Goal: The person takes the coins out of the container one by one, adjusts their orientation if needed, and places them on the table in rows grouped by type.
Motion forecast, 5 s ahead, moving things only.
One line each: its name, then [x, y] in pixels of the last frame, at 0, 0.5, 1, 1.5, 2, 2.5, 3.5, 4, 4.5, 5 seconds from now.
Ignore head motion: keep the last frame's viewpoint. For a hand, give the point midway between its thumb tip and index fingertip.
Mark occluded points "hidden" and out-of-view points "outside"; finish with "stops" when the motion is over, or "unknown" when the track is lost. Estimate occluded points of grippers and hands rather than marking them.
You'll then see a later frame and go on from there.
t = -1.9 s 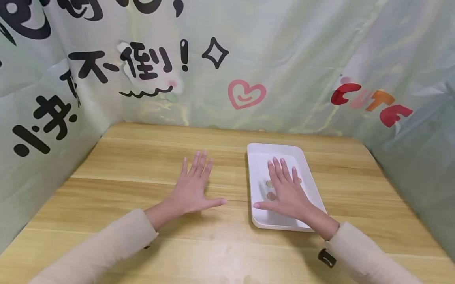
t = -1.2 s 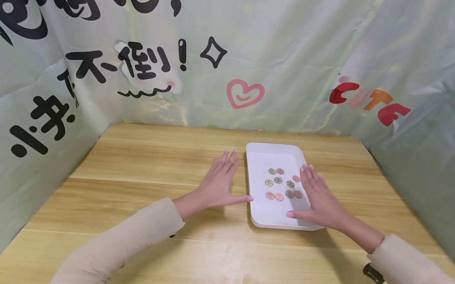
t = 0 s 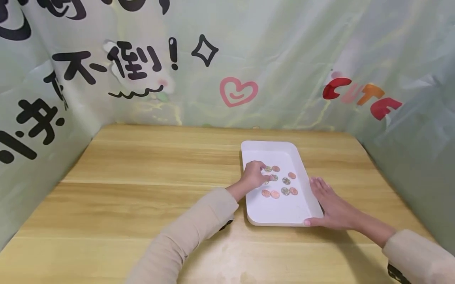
silver coin: hidden hidden hidden [270, 184] [267, 173] [243, 169] [228, 174] stops
left hand: [274, 173] [268, 182] [267, 181] [272, 180] [268, 173] [245, 171] [228, 176] [230, 171] [262, 171] [278, 186]

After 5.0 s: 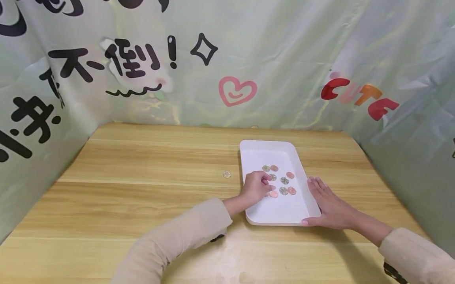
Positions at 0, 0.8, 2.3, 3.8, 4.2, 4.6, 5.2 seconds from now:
copper coin: [265, 193] [266, 193] [254, 181] [228, 193] stops
left hand: [277, 186] [270, 195] [255, 181] [229, 193] [236, 179] [256, 176] [278, 181]

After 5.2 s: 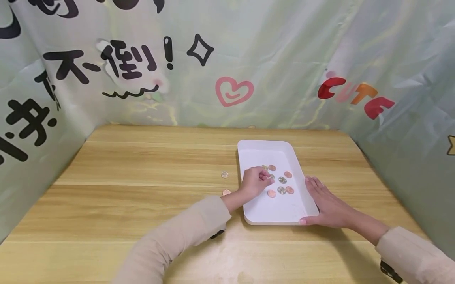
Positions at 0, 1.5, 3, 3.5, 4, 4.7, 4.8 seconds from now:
copper coin: [272, 193] [270, 192] [223, 186] [213, 193] stops
left hand: [276, 181] [274, 190] [223, 188] [214, 193] [212, 194] [236, 175] [242, 175]

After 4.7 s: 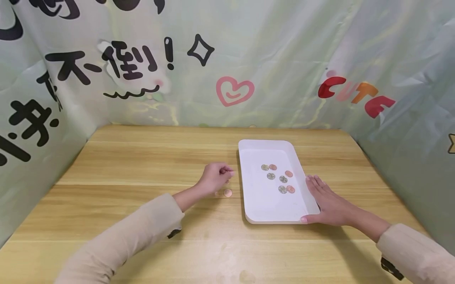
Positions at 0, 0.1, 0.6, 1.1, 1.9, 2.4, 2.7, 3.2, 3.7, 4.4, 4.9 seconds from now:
silver coin: [282, 189] [282, 189] [282, 189] [282, 189] [282, 190] [280, 188] [276, 184] [269, 178] [254, 179] [228, 177] [214, 173]
left hand: [237, 175] [243, 174] [273, 178] [286, 180] [287, 191] [285, 191] [281, 186] [273, 180] [259, 180] [232, 176] [217, 174]

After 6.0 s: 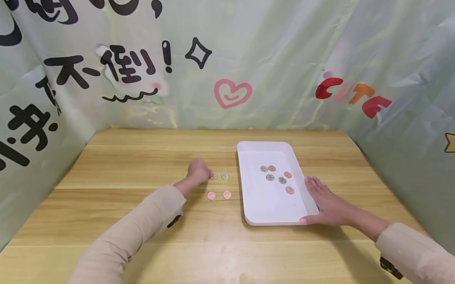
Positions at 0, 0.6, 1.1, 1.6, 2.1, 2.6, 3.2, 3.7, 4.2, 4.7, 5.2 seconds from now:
silver coin: [270, 177] [270, 177] [270, 177] [270, 177] [270, 178] [271, 176] [270, 178] [271, 176] [255, 172] [238, 174] [216, 177]
left hand: [214, 177] [232, 161] [254, 160] [273, 166] [275, 176] [274, 178] [272, 177] [272, 175] [259, 173] [239, 174] [216, 178]

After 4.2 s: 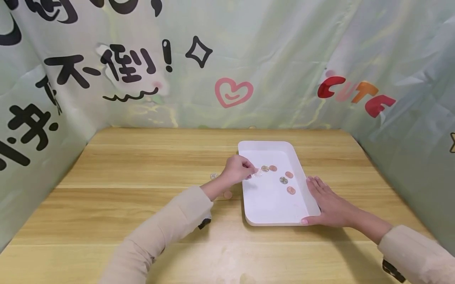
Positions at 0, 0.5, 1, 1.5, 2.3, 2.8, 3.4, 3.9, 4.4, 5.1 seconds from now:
silver coin: [256, 172] [238, 174] [216, 177] [199, 177] stops
left hand: [260, 173] [240, 174] [217, 178] [200, 178] [199, 178] [204, 169] [227, 167] [244, 163] [263, 157] [273, 157]

